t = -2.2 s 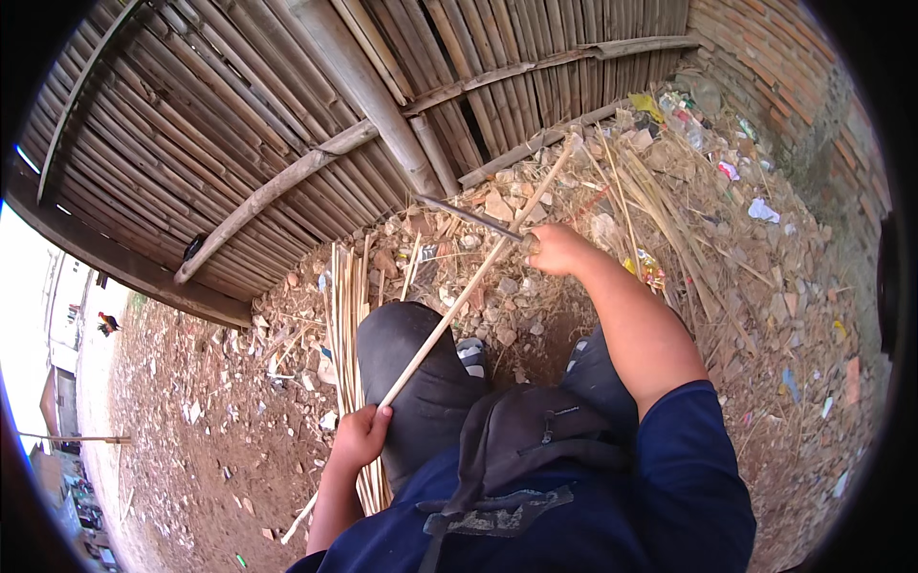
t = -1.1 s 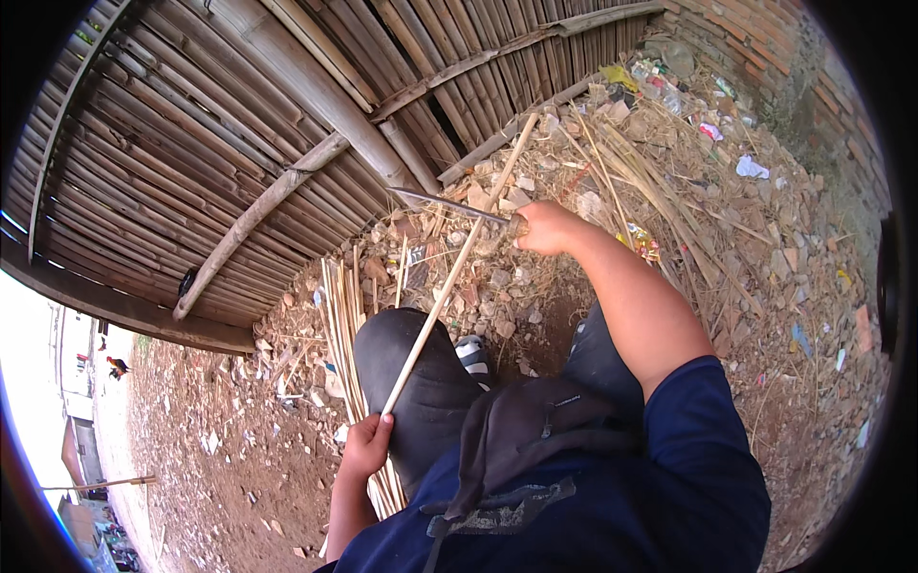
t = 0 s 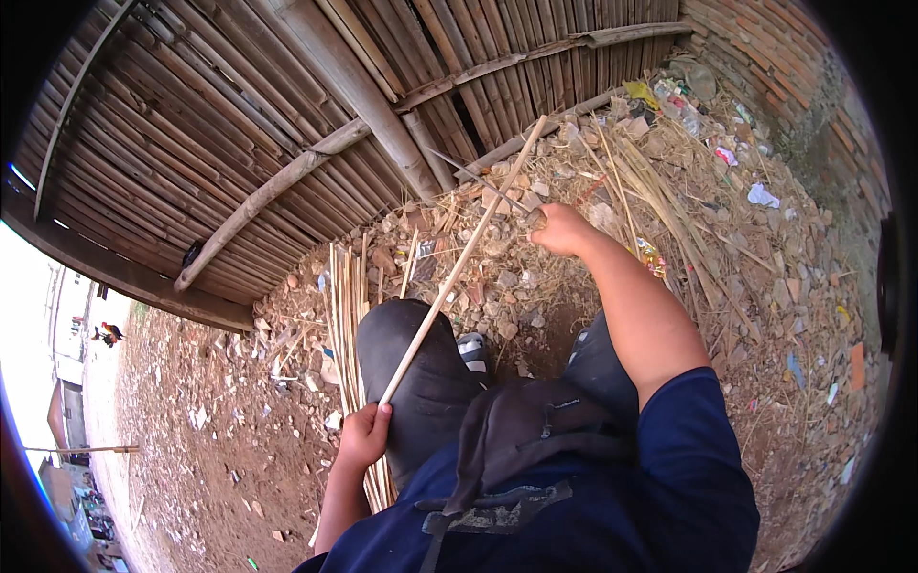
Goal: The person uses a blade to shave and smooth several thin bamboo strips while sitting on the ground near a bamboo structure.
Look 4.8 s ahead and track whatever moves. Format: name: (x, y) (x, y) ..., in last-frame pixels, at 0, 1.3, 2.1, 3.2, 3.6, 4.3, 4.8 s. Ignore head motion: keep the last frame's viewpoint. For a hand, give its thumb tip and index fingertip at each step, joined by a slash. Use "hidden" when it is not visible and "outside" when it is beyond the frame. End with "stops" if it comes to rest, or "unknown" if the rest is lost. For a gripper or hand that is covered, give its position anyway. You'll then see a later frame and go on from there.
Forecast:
machete with wooden handle: (488, 185) (536, 140) (473, 213) (476, 231) (482, 221) (433, 277) (423, 306)
thin bamboo strip: (433, 312) (434, 303) (445, 263) (445, 266) (443, 282) (435, 300) (435, 309)
left hand: (387, 406)/(382, 426) (383, 407)/(380, 425) (388, 403)/(380, 405) (392, 393)/(389, 384) (389, 394)/(382, 406) (385, 400)/(378, 411) (386, 401)/(377, 410)
right hand: (530, 232)/(534, 224) (555, 204)/(565, 198) (518, 253)/(529, 230) (510, 280)/(515, 263) (517, 266)/(520, 246) (506, 296)/(514, 283) (498, 307)/(497, 300)

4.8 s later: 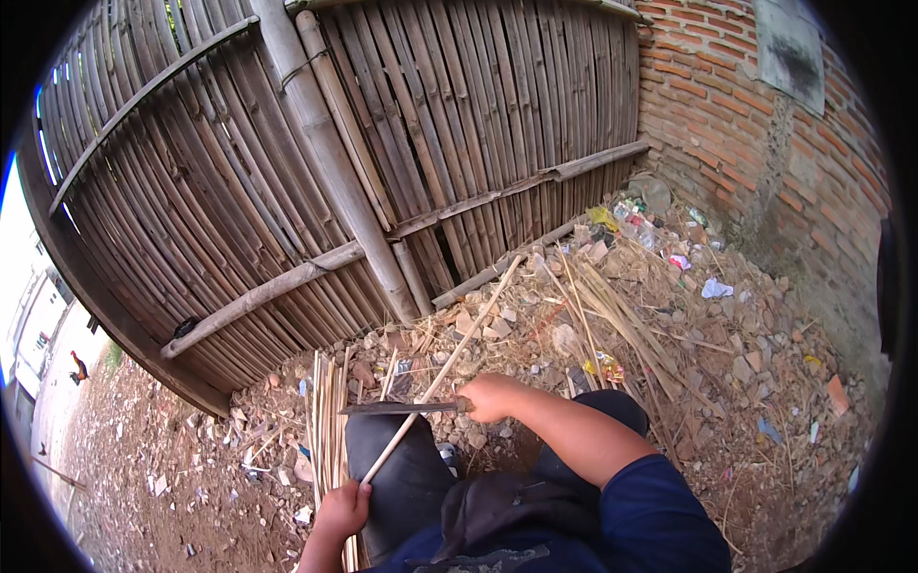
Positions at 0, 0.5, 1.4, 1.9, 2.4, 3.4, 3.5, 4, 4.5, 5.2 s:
machete with wooden handle: (407, 408) (413, 398) (510, 275) (503, 269) (603, 276) (640, 449) (646, 440) (657, 448) (636, 456) (622, 475)
thin bamboo strip: (416, 414) (416, 410) (321, 500) (325, 491) hidden hidden hidden hidden hidden hidden
left hand: (368, 487)/(358, 496) (367, 487)/(358, 497) (325, 547)/(326, 557) (344, 547)/(334, 549) (347, 547)/(323, 544) (343, 539)/(332, 530) (343, 537)/(332, 530) (346, 538)/(337, 534) (350, 542)/(342, 539) (355, 549)/(350, 548)
right hand: (473, 412)/(472, 407) (477, 406)/(478, 396) (523, 327)/(530, 323) (516, 323)/(526, 322) (613, 336)/(628, 333) (633, 486)/(645, 481) (641, 482)/(654, 477) (662, 487)/(668, 480) (641, 491)/(649, 484) (625, 493)/(629, 488)

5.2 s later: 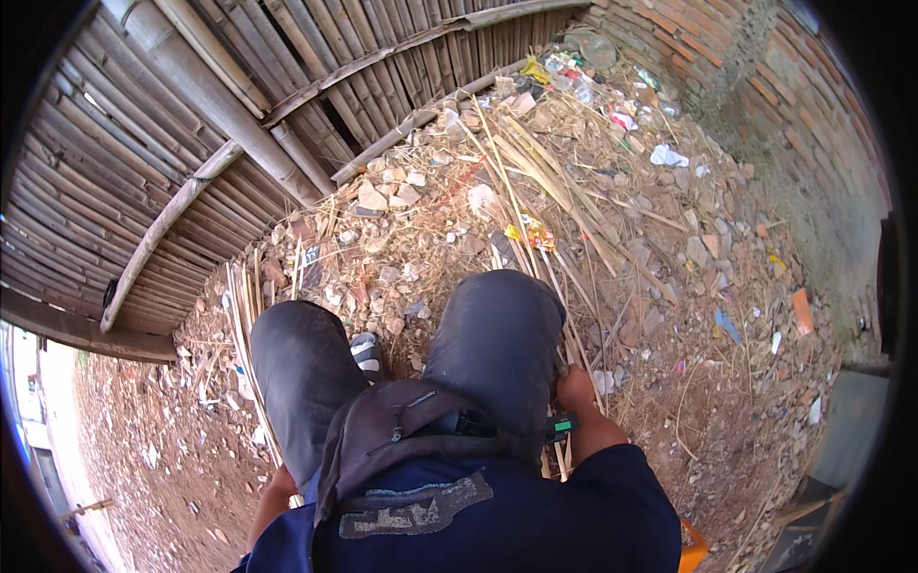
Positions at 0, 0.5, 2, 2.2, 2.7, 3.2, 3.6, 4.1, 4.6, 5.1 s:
machete with wooden handle: (561, 358) (579, 350) (569, 256) (544, 193) (293, 294) (295, 300) (323, 187) (316, 171) (302, 199) (304, 236)
thin bamboo strip: hidden hidden (313, 309) (298, 303) (327, 269) (319, 292) (312, 288) (303, 308) (319, 309) (318, 306)
left hand: (306, 465)/(303, 463) (313, 460)/(312, 459) (240, 317)/(228, 313) (228, 354)/(218, 361) (267, 428)/(273, 438) (268, 444)/(272, 455) (262, 448)/(266, 458) (267, 459)/(268, 468) (268, 465)/(263, 467) (277, 428)/(274, 431)
right hand: (565, 380)/(569, 373) (586, 385)/(588, 381) (576, 320)/(579, 283) (571, 260)/(586, 229) (359, 302)/(368, 276) (371, 286)/(360, 269) (372, 237)/(382, 217) (336, 246)/(340, 241) (335, 259)/(338, 249) (332, 279)/(334, 262)

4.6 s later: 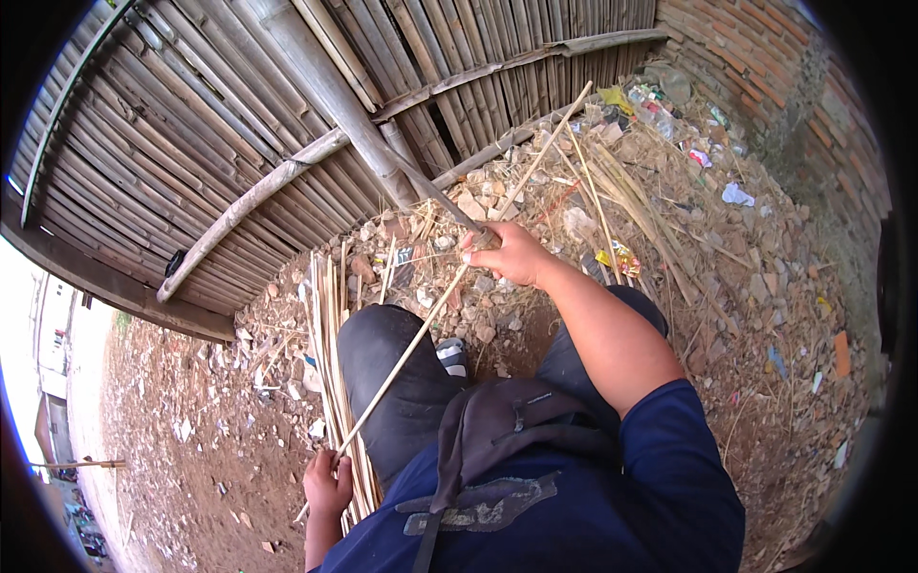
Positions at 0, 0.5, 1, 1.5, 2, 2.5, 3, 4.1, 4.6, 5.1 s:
machete with wooden handle: (438, 196) (437, 233) (413, 286) (434, 258) (432, 257) (432, 259) (421, 263) (420, 262) (402, 301) (406, 300)
thin bamboo strip: (438, 307) (439, 303) (413, 321) (413, 325) (413, 328) (416, 330) stops
left hand: (346, 459)/(338, 461) (368, 423)/(362, 425) (370, 421)/(366, 435) (372, 419)/(366, 435) (368, 417)/(365, 433) (364, 415)/(361, 432) (363, 413)/(363, 433) (366, 418)/(360, 428) (362, 421)/(368, 444) (368, 422)/(371, 442)
right hand: (467, 259)/(468, 250) (464, 278)/(463, 262) (482, 297)/(481, 284) (483, 288)/(486, 277) (485, 287)/(486, 274) (487, 284)/(489, 270) (480, 290)/(485, 278) (481, 290)/(490, 278) (472, 310)/(469, 287) (471, 314)/(478, 296)

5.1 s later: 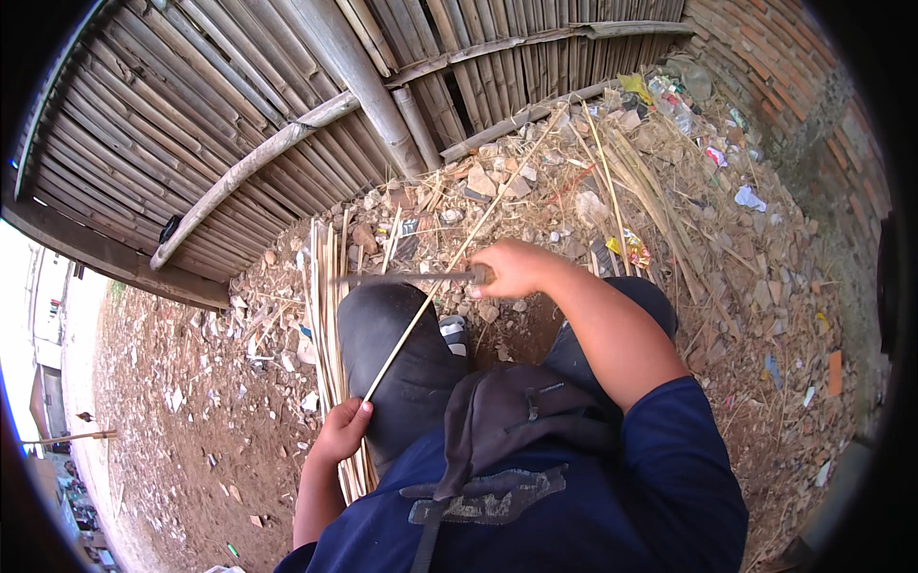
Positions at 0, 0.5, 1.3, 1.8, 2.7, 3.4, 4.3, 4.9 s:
machete with wooden handle: (413, 276) (417, 291) (413, 269) (409, 284) (431, 256) (456, 190) (437, 178) (408, 276)
left hand: (366, 402)/(367, 424) (360, 403)/(362, 429) (362, 402)/(369, 428) (365, 402)/(369, 427) (369, 402)/(369, 423) (367, 404)/(366, 426) (383, 405)/(369, 403) (373, 408)/(366, 414)
right hand: (480, 295)/(488, 277) (483, 296)/(487, 278) (480, 289)/(485, 273) (484, 296)/(480, 281) (485, 288)/(491, 273) (490, 251)/(497, 232) (472, 259)/(469, 254) (479, 292)/(478, 270)

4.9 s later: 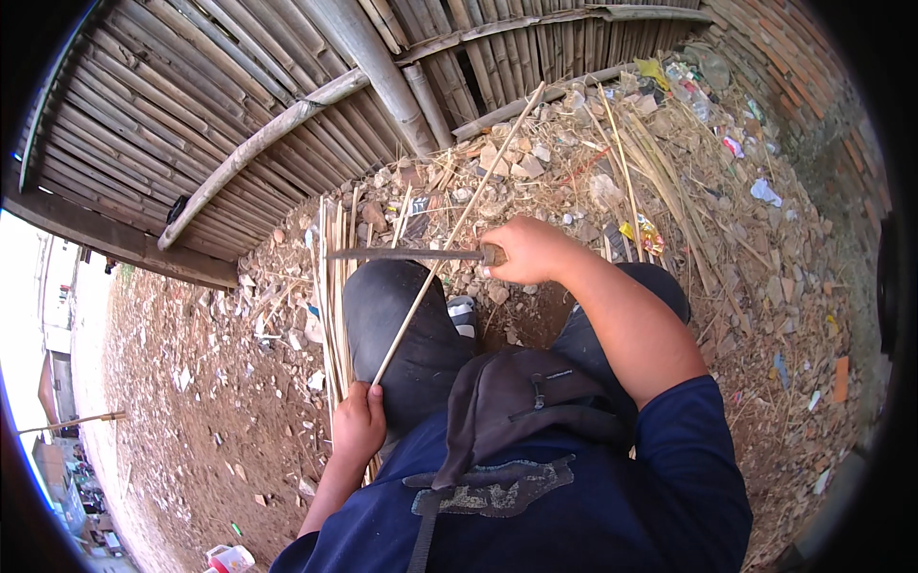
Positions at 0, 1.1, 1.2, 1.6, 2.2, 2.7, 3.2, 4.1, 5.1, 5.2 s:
machete with wooden handle: (416, 254) (456, 203) (434, 223) (447, 211) (428, 232) (426, 230) (417, 261) (428, 245) (465, 218) (465, 199)
thin bamboo strip: (426, 286) (427, 302) (425, 303) (427, 303) (425, 306) (426, 306) (426, 306) (427, 305) (435, 293) (436, 291)
right hand: (489, 272)/(489, 249) (507, 245)/(511, 231) (499, 257)/(502, 244) (501, 249)/(506, 234) (497, 261)/(498, 247) (496, 262)/(499, 249) (495, 276)/(494, 259) (500, 264)/(504, 249) (510, 255)/(512, 242) (515, 243)/(517, 230)

